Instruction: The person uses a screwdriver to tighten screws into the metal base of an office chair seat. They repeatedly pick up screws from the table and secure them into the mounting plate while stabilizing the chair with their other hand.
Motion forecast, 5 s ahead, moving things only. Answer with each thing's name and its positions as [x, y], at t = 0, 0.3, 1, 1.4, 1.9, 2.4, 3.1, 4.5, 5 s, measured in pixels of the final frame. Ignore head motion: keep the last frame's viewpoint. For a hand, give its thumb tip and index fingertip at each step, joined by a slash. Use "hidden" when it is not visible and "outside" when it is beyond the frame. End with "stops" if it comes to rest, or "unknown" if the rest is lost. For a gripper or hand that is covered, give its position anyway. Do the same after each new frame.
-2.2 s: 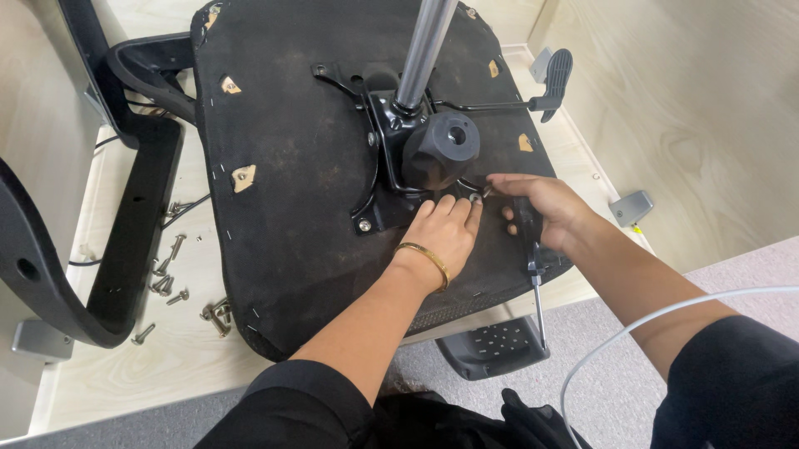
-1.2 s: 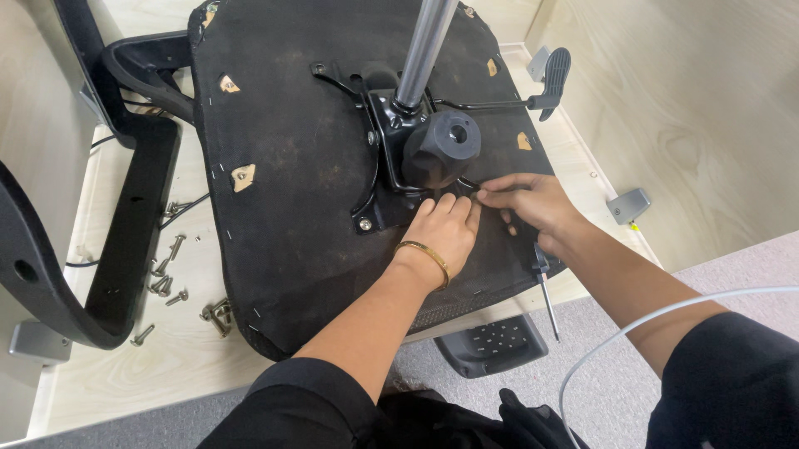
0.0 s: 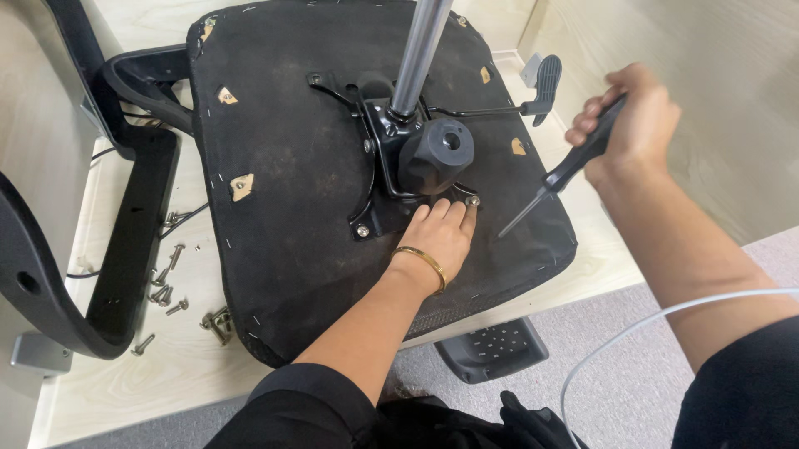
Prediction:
black-handled screwdriver: [564, 171] [567, 145] [547, 147] [523, 125] [529, 123] [523, 124] [527, 123] [530, 135] [548, 142]
left hand: [449, 240]/[469, 201] [450, 241]/[468, 201] [450, 240]/[467, 203] [456, 236]/[470, 202] [454, 251]/[472, 225] outside/[510, 3] outside [388, 174]/[348, 149] [432, 229]/[346, 168]
right hand: [617, 74]/[621, 97] [659, 55]/[650, 84] [607, 63]/[601, 92] [536, 87]/[537, 38] [529, 97]/[541, 45] [531, 69]/[521, 63] [527, 54]/[521, 67] [533, 103]/[562, 62] [576, 103]/[597, 71]

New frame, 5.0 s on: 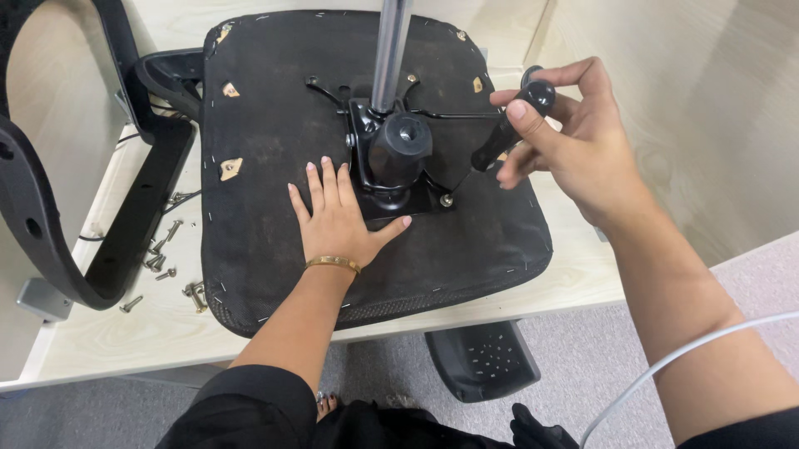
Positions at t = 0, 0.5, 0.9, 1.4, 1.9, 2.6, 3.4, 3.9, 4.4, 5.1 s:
right hand: [516, 104]/[544, 79] [544, 96]/[530, 73] [540, 93]/[553, 67] [508, 101]/[543, 69] [523, 106]/[567, 81] [517, 90]/[524, 57] [511, 86]/[545, 74] [513, 90]/[534, 64] [522, 91]/[511, 61] [512, 94]/[512, 70]

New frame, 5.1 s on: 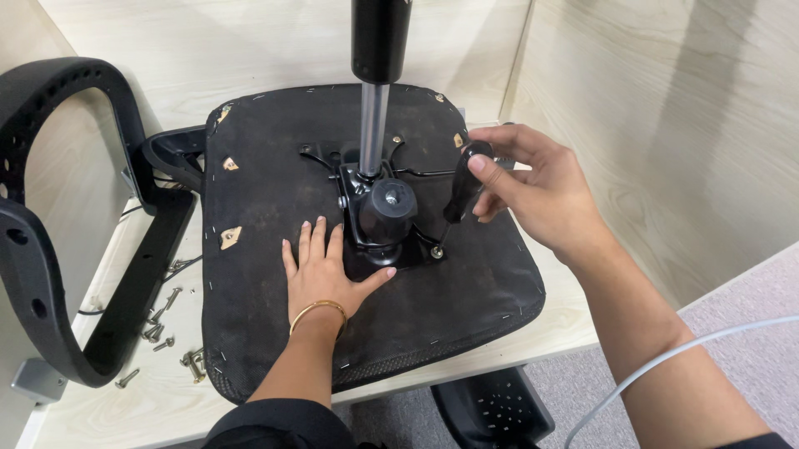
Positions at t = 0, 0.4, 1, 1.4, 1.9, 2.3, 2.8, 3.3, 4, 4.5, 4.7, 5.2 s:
right hand: [474, 161]/[474, 139] [482, 160]/[472, 140] [484, 167]/[476, 140] [486, 172]/[500, 154] [487, 160]/[489, 141] [494, 158]/[484, 132] [472, 178]/[495, 151] [462, 180]/[491, 164] [467, 162]/[484, 145] [468, 164]/[493, 146] [479, 160]/[483, 130] [479, 172]/[497, 136]

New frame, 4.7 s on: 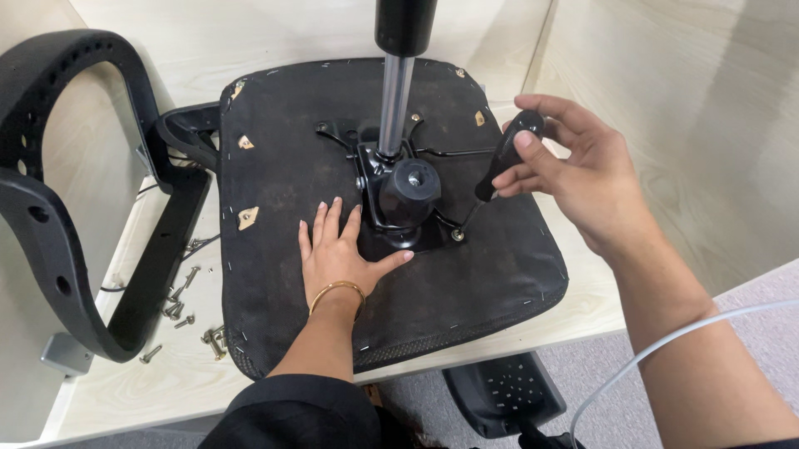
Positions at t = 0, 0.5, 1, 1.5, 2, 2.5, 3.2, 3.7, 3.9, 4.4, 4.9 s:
black-handled screwdriver: [498, 170] [500, 181] [497, 186] [503, 184] [499, 188] [496, 184] [485, 177] [486, 180] [485, 175] [491, 173] [495, 179]
right hand: [519, 139]/[522, 107] [518, 153]/[537, 114] [506, 163]/[526, 124] [519, 150]/[538, 122] [516, 157]/[541, 129] [511, 153]/[541, 123] [507, 150]/[514, 109] [500, 150]/[521, 109] [506, 146]/[515, 106] [526, 131]/[513, 104] [526, 148]/[525, 115]

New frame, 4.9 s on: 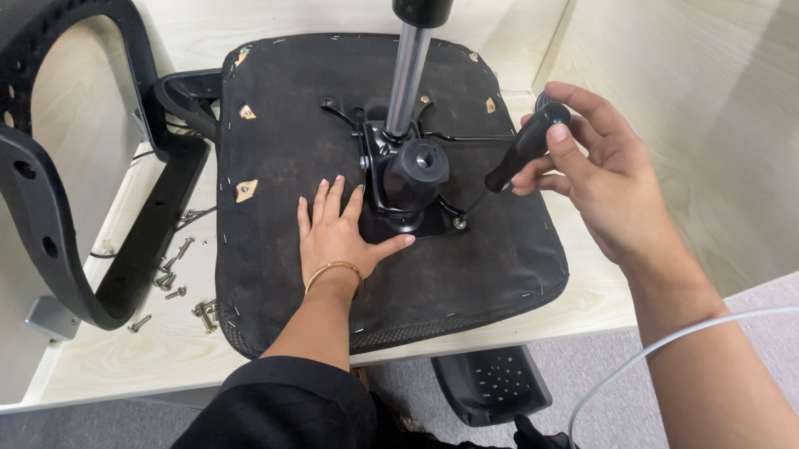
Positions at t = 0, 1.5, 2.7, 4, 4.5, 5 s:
right hand: [551, 130]/[551, 95] [520, 144]/[554, 113] [532, 130]/[554, 94] [529, 127]/[539, 83] [537, 126]/[543, 89] [519, 129]/[549, 99]

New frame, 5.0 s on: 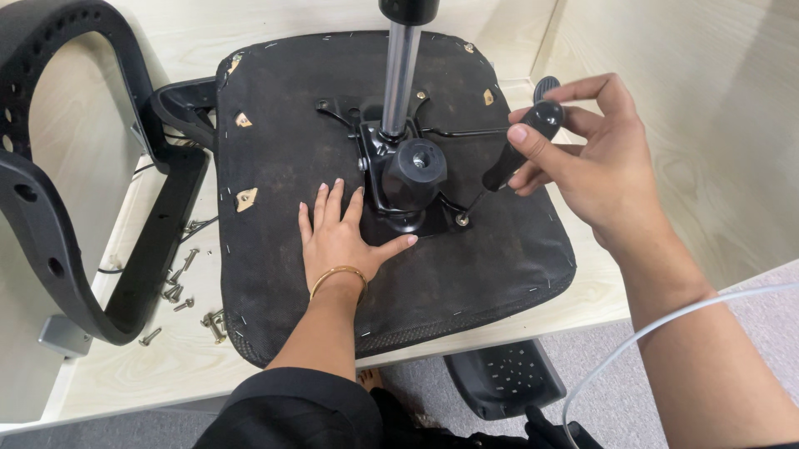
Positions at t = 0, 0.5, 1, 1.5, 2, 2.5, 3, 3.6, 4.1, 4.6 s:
right hand: [520, 126]/[550, 93] [526, 122]/[552, 98] [533, 121]/[551, 93] [525, 128]/[539, 93] [533, 129]/[530, 81] [530, 123]/[556, 99] [529, 120]/[528, 85] [525, 136]/[542, 88] [508, 130]/[534, 82] [511, 136]/[555, 107]

